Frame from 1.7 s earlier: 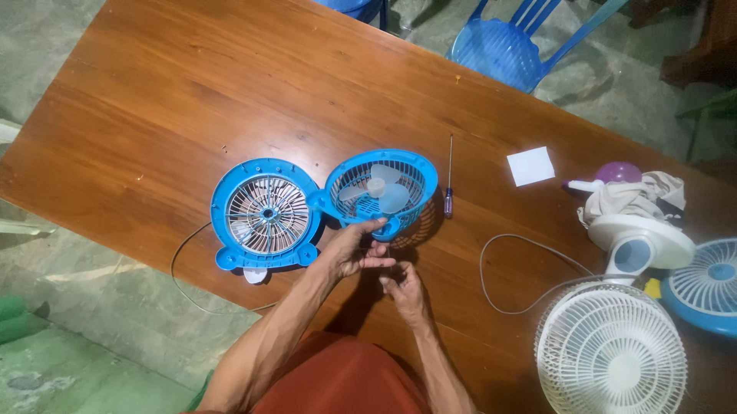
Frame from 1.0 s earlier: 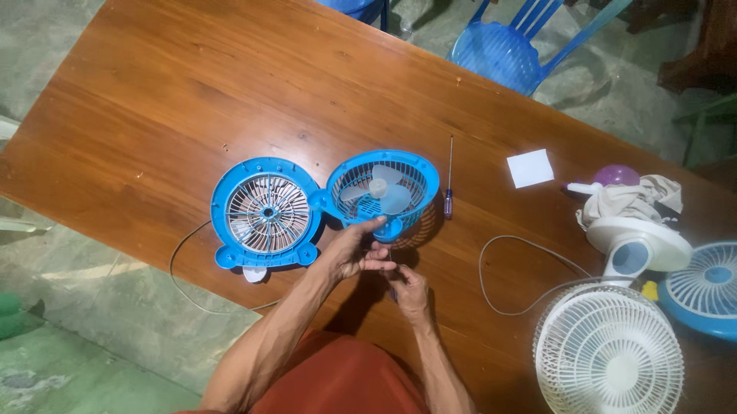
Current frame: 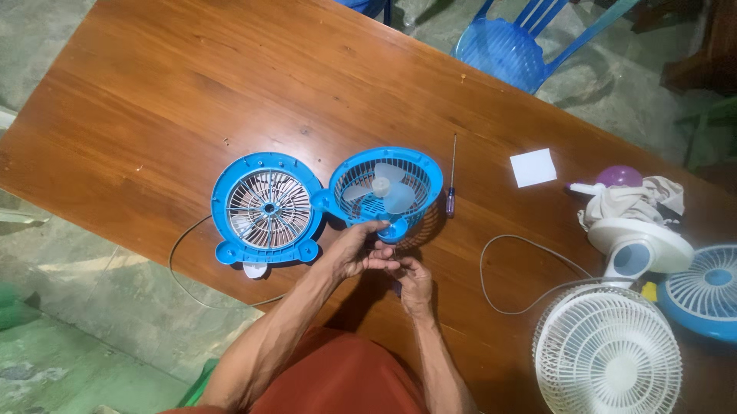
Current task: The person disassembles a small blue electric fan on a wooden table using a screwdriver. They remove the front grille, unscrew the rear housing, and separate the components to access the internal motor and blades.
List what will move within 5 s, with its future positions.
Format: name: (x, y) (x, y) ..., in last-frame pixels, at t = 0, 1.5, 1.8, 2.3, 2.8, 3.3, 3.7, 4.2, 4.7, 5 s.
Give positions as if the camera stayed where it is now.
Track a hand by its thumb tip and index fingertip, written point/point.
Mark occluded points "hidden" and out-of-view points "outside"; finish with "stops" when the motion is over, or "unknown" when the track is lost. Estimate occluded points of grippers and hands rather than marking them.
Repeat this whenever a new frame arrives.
blue fan rear housing with blades: (386, 191) (386, 194) (385, 193) (387, 194) (387, 194) (386, 195) (388, 194) (389, 195) (389, 203) (387, 206)
purple-handled screwdriver: (396, 277) (390, 279) (396, 277) (399, 277) (402, 275) (401, 274) (403, 271) (402, 270) (425, 303) (425, 318)
left hand: (383, 225)/(388, 230) (387, 225)/(391, 230) (387, 226)/(390, 232) (388, 226)/(391, 232) (388, 223)/(393, 233) (389, 225)/(394, 229) (391, 225)/(395, 231) (391, 225)/(393, 230) (380, 246)/(387, 249) (376, 249)/(385, 257)
right hand: (395, 264)/(394, 260) (394, 260)/(390, 257) (395, 263)/(394, 251) (397, 260)/(395, 248) (399, 256)/(400, 247) (399, 255)/(396, 247) (400, 254)/(398, 244) (397, 258)/(402, 250) (433, 272)/(432, 271) (437, 287)/(429, 286)

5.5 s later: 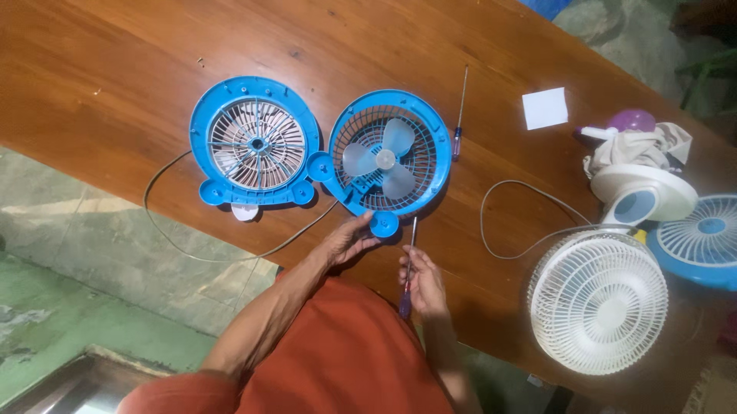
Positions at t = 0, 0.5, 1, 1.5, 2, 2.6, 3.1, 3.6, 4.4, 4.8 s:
purple-handled screwdriver: (409, 268) (423, 250) (333, 192) (285, 154) (300, 169) (356, 190) (360, 161) (362, 161) (364, 166) (368, 166)
left hand: (367, 214)/(381, 216) (340, 227)/(351, 227) (235, 135)/(240, 130) (207, 77)/(208, 75) (209, 74)/(201, 66) (341, 116)/(351, 131) (347, 120)/(356, 128) (352, 118)/(362, 127) (351, 120)/(359, 128) (349, 124)/(362, 131)
right hand: (414, 252)/(406, 248) (429, 238)/(423, 232) (330, 176)/(329, 172) (282, 140)/(280, 148) (297, 157)/(297, 158) (366, 178)/(367, 168) (359, 187)/(366, 162) (364, 189)/(368, 161) (361, 192)/(369, 168) (363, 198)/(373, 172)

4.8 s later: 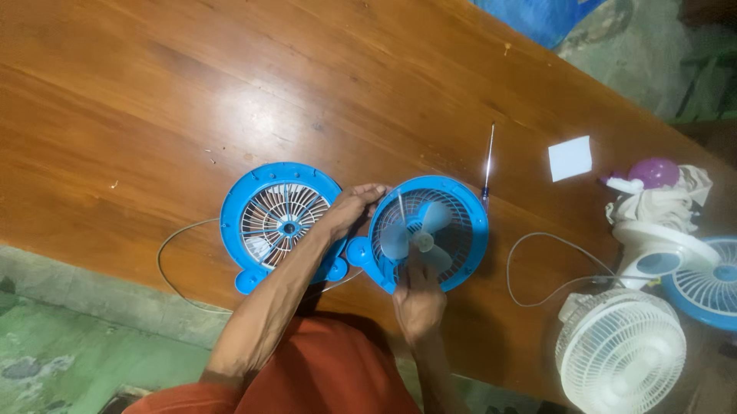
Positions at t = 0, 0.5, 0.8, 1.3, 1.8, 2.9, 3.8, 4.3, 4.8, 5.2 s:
blue fan rear housing with blades: (427, 236) (428, 239) (425, 235) (427, 233) (424, 236) (426, 237) (431, 243) (462, 244) (469, 234) (476, 234)
purple-handled screwdriver: (408, 239) (413, 260) (414, 279) (402, 308) (389, 311) (391, 307) (416, 312) (413, 297) (418, 259) (426, 261)
left hand: (383, 191)/(395, 195) (371, 230)/(378, 211) (368, 252)/(367, 235) (382, 256)/(378, 235) (377, 254)/(377, 234) (376, 257)/(376, 240) (367, 239)/(379, 230) (411, 245)/(430, 241) (436, 229)/(444, 216) (435, 225)/(441, 212)
right hand: (405, 272)/(414, 247) (409, 289)/(415, 268) (416, 305)/(425, 287) (404, 335)/(410, 318) (394, 336)/(396, 319) (396, 337)/(398, 317) (412, 319)/(408, 310) (413, 307)/(407, 291) (420, 264)/(410, 256) (427, 264)/(419, 256)

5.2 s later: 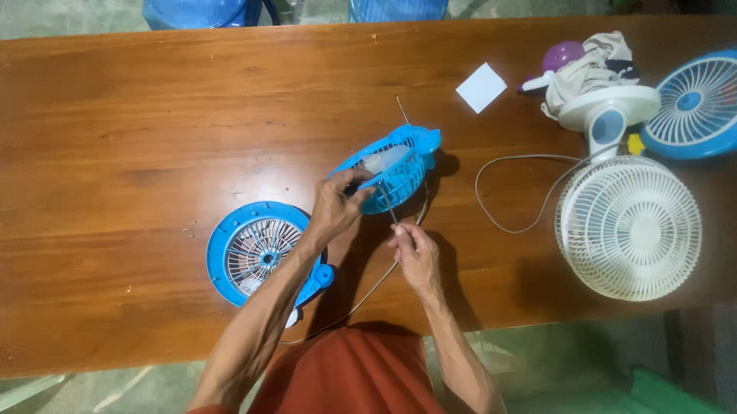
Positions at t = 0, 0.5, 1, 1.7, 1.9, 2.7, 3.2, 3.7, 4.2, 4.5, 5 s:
blue fan rear housing with blades: (386, 170) (386, 172) (385, 172) (385, 174) (385, 173) (382, 174) (381, 174) (381, 173) (385, 192) (388, 201) (389, 213)
purple-handled screwdriver: (398, 229) (400, 231) (400, 230) (400, 227) (398, 226) (398, 220) (397, 220) (401, 228) (416, 258) (419, 268) (393, 268)
left hand: (372, 189)/(371, 176) (371, 191)/(369, 179) (371, 192)/(371, 180) (371, 195)/(370, 182) (371, 195)/(371, 183) (371, 195)/(370, 183) (373, 198)/(372, 185) (375, 201)/(373, 187) (390, 247)/(391, 235) (388, 264)/(388, 254) (361, 250)/(364, 237)
right hand: (399, 230)/(393, 229) (400, 231)/(395, 229) (399, 232)/(396, 228) (397, 226)/(398, 224) (398, 223)/(392, 225) (395, 218)/(392, 220) (394, 217)/(392, 215) (398, 226)/(398, 225) (412, 253)/(411, 251) (416, 263)/(415, 262) (388, 266)/(387, 266)

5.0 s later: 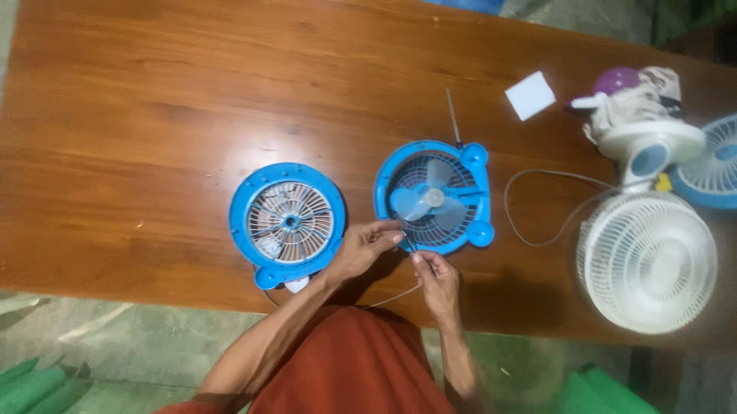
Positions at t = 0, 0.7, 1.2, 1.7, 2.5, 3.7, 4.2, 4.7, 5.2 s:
blue fan rear housing with blades: (431, 197) (431, 197) (431, 197) (431, 197) (406, 185) (405, 143) stops
purple-handled screwdriver: (419, 260) (325, 253) (325, 249) (341, 261) (403, 275) (403, 215) (398, 203) stops
left hand: (397, 237)/(399, 224) (213, 196)/(217, 195) (182, 185)/(187, 187) (202, 170)/(190, 164) (360, 220)/(374, 214) (369, 152)/(366, 138) (365, 153)/(363, 138) (365, 158)/(364, 143) (365, 159)/(364, 145)
right hand: (415, 258)/(413, 257) (321, 244)/(320, 245) (317, 234)/(321, 236) (335, 252)/(335, 253) (401, 266)/(396, 266) (394, 192)/(390, 193) (389, 183)/(385, 185) (388, 185)/(385, 186) (389, 184)/(391, 186)

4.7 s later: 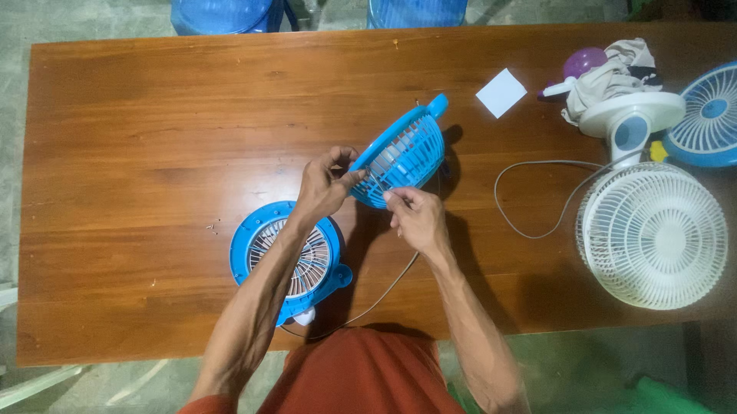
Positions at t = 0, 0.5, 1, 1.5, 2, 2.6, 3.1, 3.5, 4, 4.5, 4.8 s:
blue fan rear housing with blades: (398, 158) (399, 158) (403, 160) (406, 161) (415, 172) (412, 199) (415, 210) (429, 222) stops
purple-handled screwdriver: (400, 210) (400, 209) (406, 209) (408, 214) (422, 231) (443, 277) (444, 279) (409, 274) (356, 285) (328, 280) (338, 285)
left hand: (362, 173)/(358, 161) (361, 174)/(359, 162) (367, 177)/(364, 164) (371, 180)/(368, 167) (384, 197)/(380, 182) (420, 257)/(416, 247) (418, 274)/(415, 255) (388, 249)/(390, 239) (254, 230)/(258, 227) (207, 231)/(209, 233) (198, 226)/(191, 225)
right hand: (387, 195)/(385, 196) (387, 194)/(390, 195) (391, 195)/(396, 194) (391, 200)/(399, 196) (411, 225)/(416, 220) (436, 271)/(441, 267) (436, 272)/(441, 268) (402, 268)/(405, 262) (339, 267)/(342, 264) (313, 258)/(318, 256) (326, 264)/(328, 267)

